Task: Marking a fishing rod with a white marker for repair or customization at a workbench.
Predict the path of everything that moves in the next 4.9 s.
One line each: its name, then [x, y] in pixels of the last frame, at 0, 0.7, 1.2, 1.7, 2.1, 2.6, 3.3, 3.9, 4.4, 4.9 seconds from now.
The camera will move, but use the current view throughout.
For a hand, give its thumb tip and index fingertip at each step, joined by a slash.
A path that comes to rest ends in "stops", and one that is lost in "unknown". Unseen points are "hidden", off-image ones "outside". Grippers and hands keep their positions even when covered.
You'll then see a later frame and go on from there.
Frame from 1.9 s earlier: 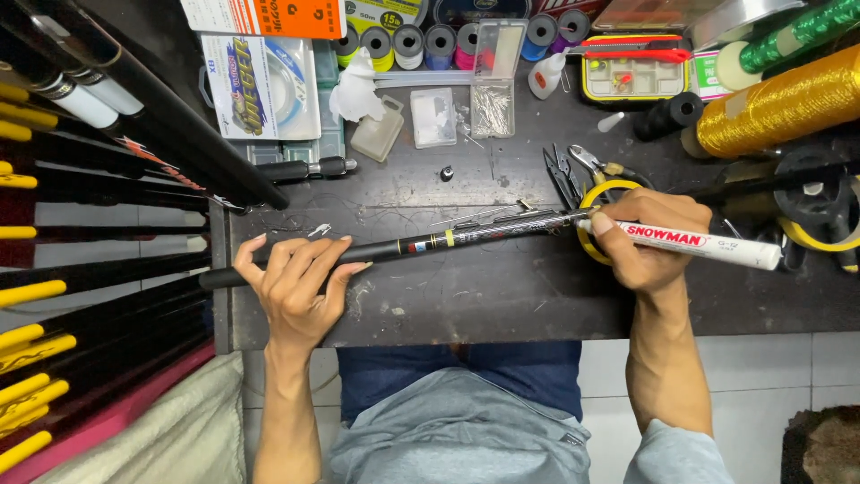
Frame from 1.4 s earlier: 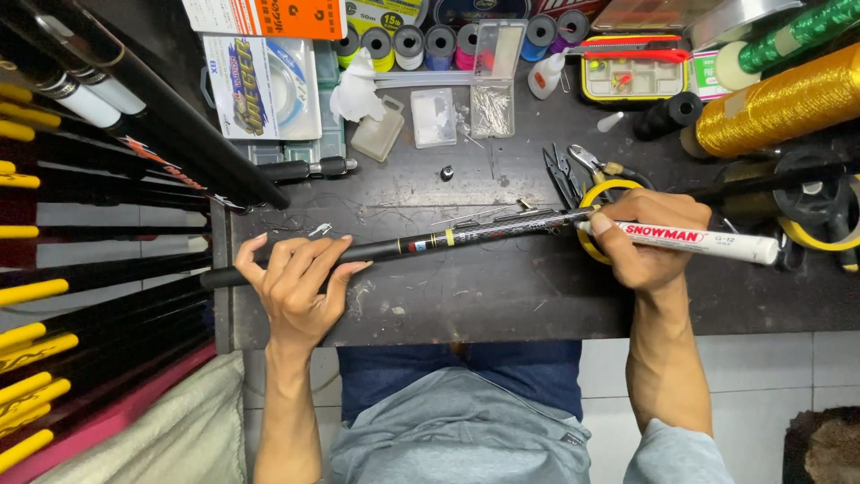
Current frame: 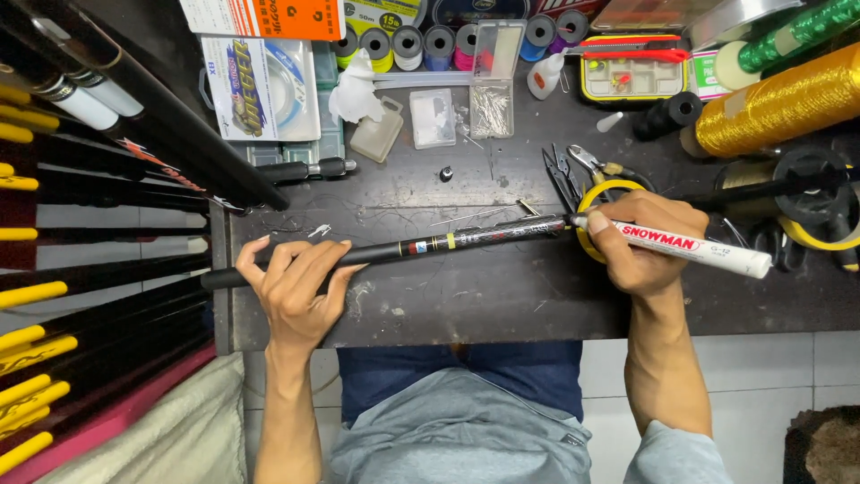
black fishing rod with metal reel seat: [466, 239] [467, 237] [466, 237] [467, 237] [467, 236] [466, 237] [468, 237] [470, 244] [490, 247] [492, 243]
white Snowman marker: [672, 243] [681, 247] [675, 245] [676, 243] [679, 242] [682, 241] [681, 239] [712, 241] [747, 243] [609, 266]
left hand: [356, 254]/[349, 251] [356, 258]/[350, 245] [358, 257]/[348, 242] [359, 257]/[349, 242] [358, 256]/[350, 243] [359, 256]/[349, 243] [359, 257]/[350, 244] [357, 260]/[351, 254] [381, 266]/[372, 257] [392, 270]/[380, 249]
right hand: [594, 209]/[592, 224] [603, 210]/[600, 224] [599, 209]/[595, 224] [600, 207]/[598, 224] [599, 211]/[599, 230] [602, 209]/[601, 226] [605, 204]/[602, 218] [636, 206]/[626, 201] [666, 203]/[658, 198] [527, 254]/[524, 237]

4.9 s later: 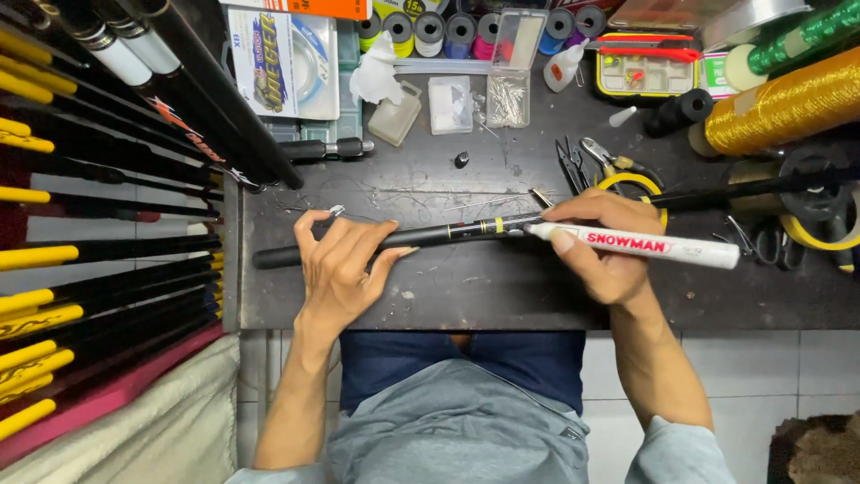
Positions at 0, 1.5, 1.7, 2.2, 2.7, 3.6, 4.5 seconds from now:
white Snowman marker: [632, 243] [579, 257] [580, 256] [583, 255] [584, 254] [582, 269] [581, 266]
right hand: [550, 231]/[546, 216] [510, 228]/[512, 236] [510, 229]/[512, 237] [513, 226]/[515, 234] [516, 223]/[517, 234] [514, 236]/[518, 242] [513, 233]/[516, 242]

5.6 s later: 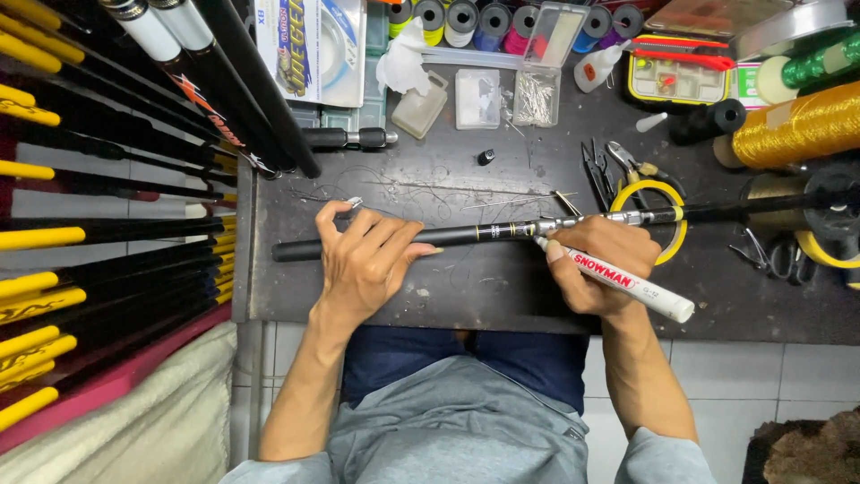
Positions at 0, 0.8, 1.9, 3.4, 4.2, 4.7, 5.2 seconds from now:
white Snowman marker: [614, 276] [615, 276] [620, 285] [627, 268] [624, 268] [638, 285] [625, 282]
right hand: [546, 241]/[548, 249] [544, 243]/[547, 249] [550, 246]/[549, 249] [552, 233]/[552, 239] [549, 236]/[551, 247] [564, 250]/[561, 247] [557, 244]/[557, 247]

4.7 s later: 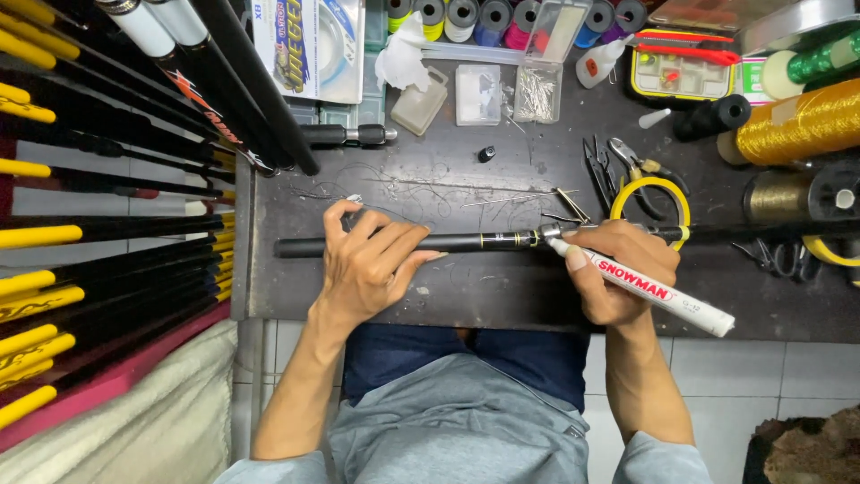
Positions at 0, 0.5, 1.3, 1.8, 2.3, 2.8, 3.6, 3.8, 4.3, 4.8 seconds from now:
white Snowman marker: [640, 284] [627, 281] stops

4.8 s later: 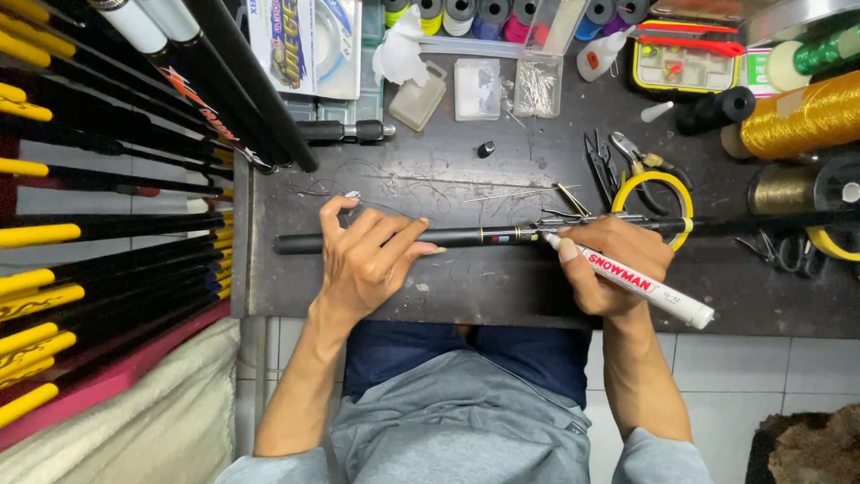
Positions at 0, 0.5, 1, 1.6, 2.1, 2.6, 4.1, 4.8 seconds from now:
white Snowman marker: [629, 277] [627, 279] [623, 279] [645, 285] [636, 285] [628, 283] [627, 287] [643, 293]
right hand: [556, 241]/[558, 241] [556, 242]/[556, 247] [554, 247]/[553, 252] [576, 251]/[573, 240] [566, 250]/[565, 256] [563, 243]/[560, 251] [559, 252]/[558, 260] [576, 254]/[573, 253]

